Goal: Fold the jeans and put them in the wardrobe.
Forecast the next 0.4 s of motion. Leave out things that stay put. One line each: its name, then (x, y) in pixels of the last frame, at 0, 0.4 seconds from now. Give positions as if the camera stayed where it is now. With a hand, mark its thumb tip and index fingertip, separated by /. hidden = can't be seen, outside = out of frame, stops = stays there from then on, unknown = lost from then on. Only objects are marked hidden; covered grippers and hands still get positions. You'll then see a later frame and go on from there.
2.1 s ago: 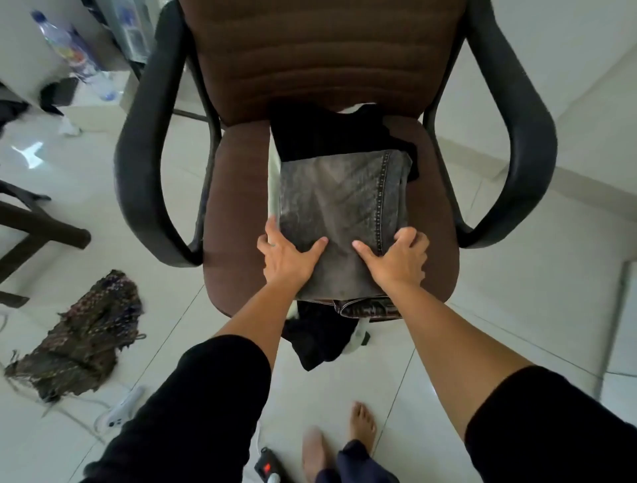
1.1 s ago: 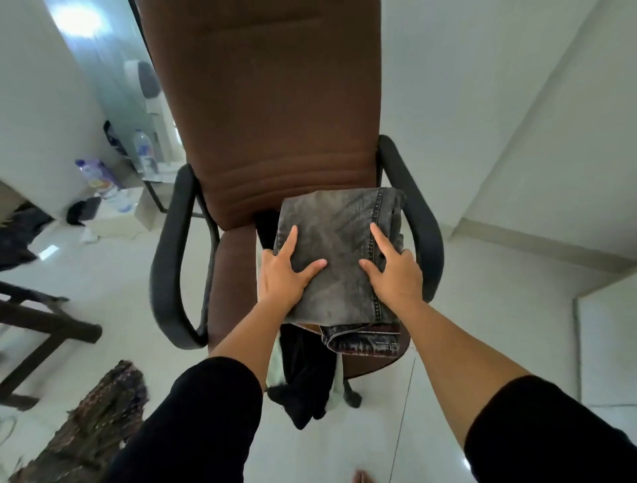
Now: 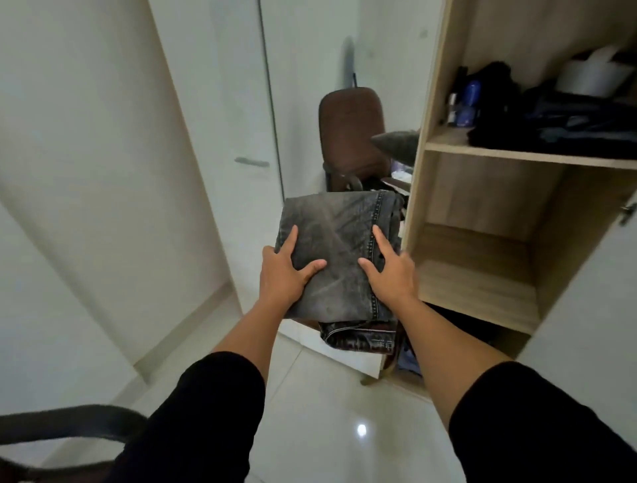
gray denim jeans: (340, 264) (468, 261)
left hand: (326, 256)/(293, 222) (456, 246)/(428, 213)
right hand: (360, 254)/(378, 223) (491, 255)/(517, 229)

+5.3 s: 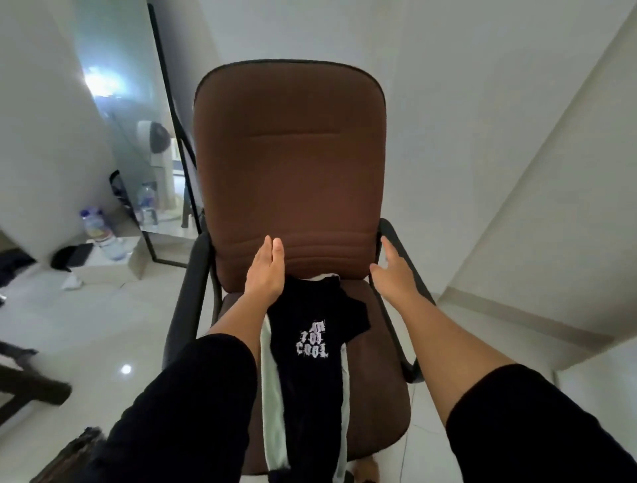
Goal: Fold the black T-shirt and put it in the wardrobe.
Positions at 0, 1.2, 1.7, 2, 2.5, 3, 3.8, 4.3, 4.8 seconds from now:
black printed T-shirt: (311, 368) (311, 355) (308, 331) (298, 316) (325, 334) (239, 387) (252, 473) (262, 395) (249, 392)
left hand: (277, 238)/(268, 234) (287, 287)/(280, 281) (279, 254)/(272, 259) (268, 217)/(262, 219) (208, 156)/(200, 166) (113, 3)/(118, 24) (241, 23)/(257, 18) (224, 7)/outside outside
right hand: (375, 262)/(385, 234) (333, 289)/(336, 282) (337, 264)/(337, 256) (342, 233)/(347, 236) (380, 156)/(416, 182) (382, 38)/(391, 96) (328, 137)/(301, 107) (275, 216)/(300, 231) (319, 220)/(399, 235)

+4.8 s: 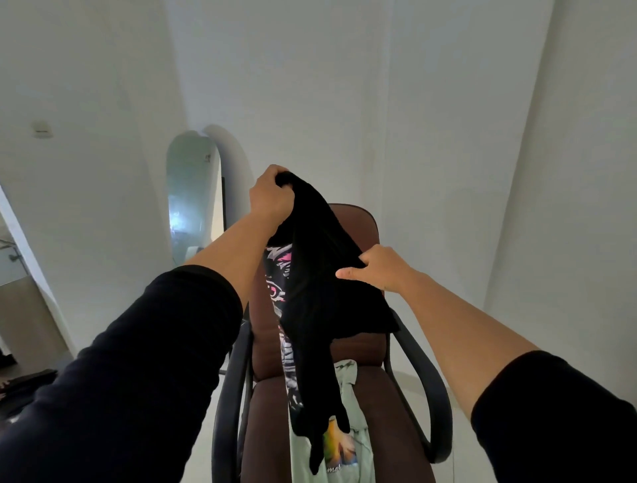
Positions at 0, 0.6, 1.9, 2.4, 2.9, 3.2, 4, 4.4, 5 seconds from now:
black printed T-shirt: (317, 309) (305, 304) (321, 320) (339, 323) (351, 324) (365, 320) (352, 373) (336, 401) (342, 389)
left hand: (279, 184)/(287, 171) (288, 174)/(302, 169) (298, 231)/(282, 210) (314, 211)/(301, 219) (294, 220)/(315, 215) (297, 232)/(325, 247) (296, 249)/(335, 241) (281, 287)/(330, 284) (304, 292)/(331, 285)
right hand: (336, 271)/(371, 275) (360, 286)/(371, 286) (389, 231)/(395, 225) (388, 234)/(374, 227) (395, 222)/(399, 224) (403, 215)/(401, 213) (423, 263)/(390, 259) (427, 315)/(369, 303) (388, 298)/(349, 294)

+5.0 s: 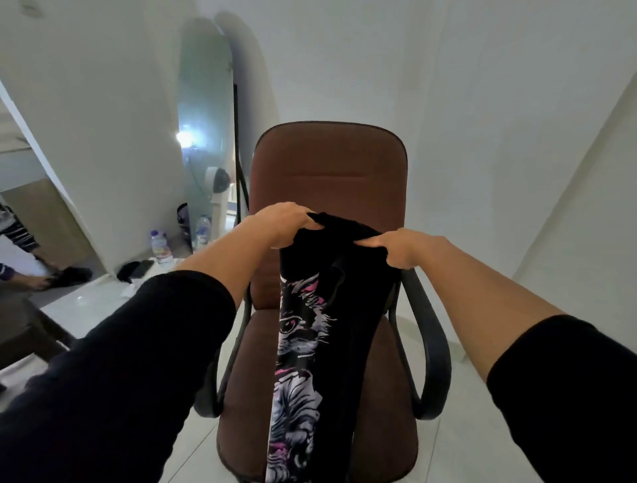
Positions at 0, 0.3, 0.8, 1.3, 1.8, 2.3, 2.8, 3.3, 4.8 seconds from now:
black printed T-shirt: (323, 344) (331, 311) (324, 355) (325, 378) (329, 380) (325, 349) (319, 372) (320, 383) (554, 423)
left hand: (293, 229)/(329, 224) (309, 228)/(328, 225) (298, 291)/(323, 290) (306, 340)/(308, 342) (323, 318)/(308, 319) (314, 293)/(311, 289) (296, 367)/(288, 372) (303, 387)/(298, 359) (524, 416)/(526, 332)
right hand: (398, 248)/(349, 238) (373, 239)/(348, 226) (361, 301)/(340, 285) (355, 356)/(350, 348) (349, 327)/(347, 313) (352, 303)/(351, 299) (341, 386)/(337, 376) (329, 395)/(347, 365) (620, 481)/outside

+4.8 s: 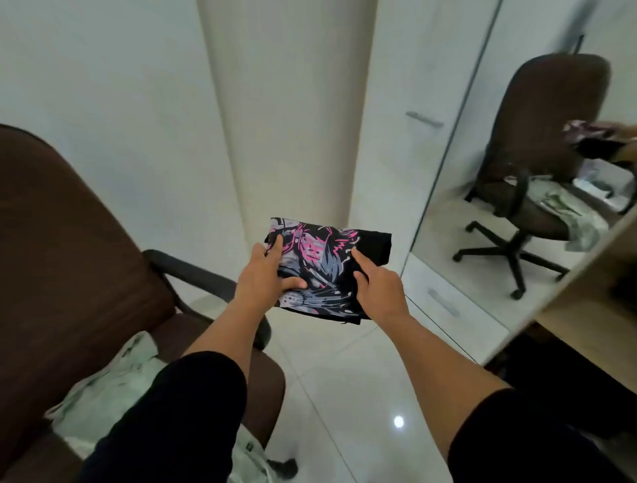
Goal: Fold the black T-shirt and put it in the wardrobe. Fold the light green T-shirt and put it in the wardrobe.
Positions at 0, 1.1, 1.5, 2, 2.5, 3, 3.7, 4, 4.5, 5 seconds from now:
black printed T-shirt: (323, 269) outside outside outside outside hidden hidden hidden hidden hidden
light green T-shirt: (114, 393) (114, 393) (114, 393) (114, 393) (114, 393) (114, 393) (114, 393) (114, 393) (114, 393) (170, 404)
left hand: (312, 280)/(279, 232) outside (632, 350)/(613, 316) outside/(626, 298) (574, 235)/(542, 206) (351, 181)/(315, 159) outside (16, 393)/outside (100, 374)/(78, 374) (136, 376)/(129, 365)
right hand: (357, 268)/(354, 243) outside outside outside outside (436, 170)/(441, 152) (145, 299)/(136, 266) (140, 313)/(127, 290) (160, 338)/(149, 334) (160, 364)/(162, 354)

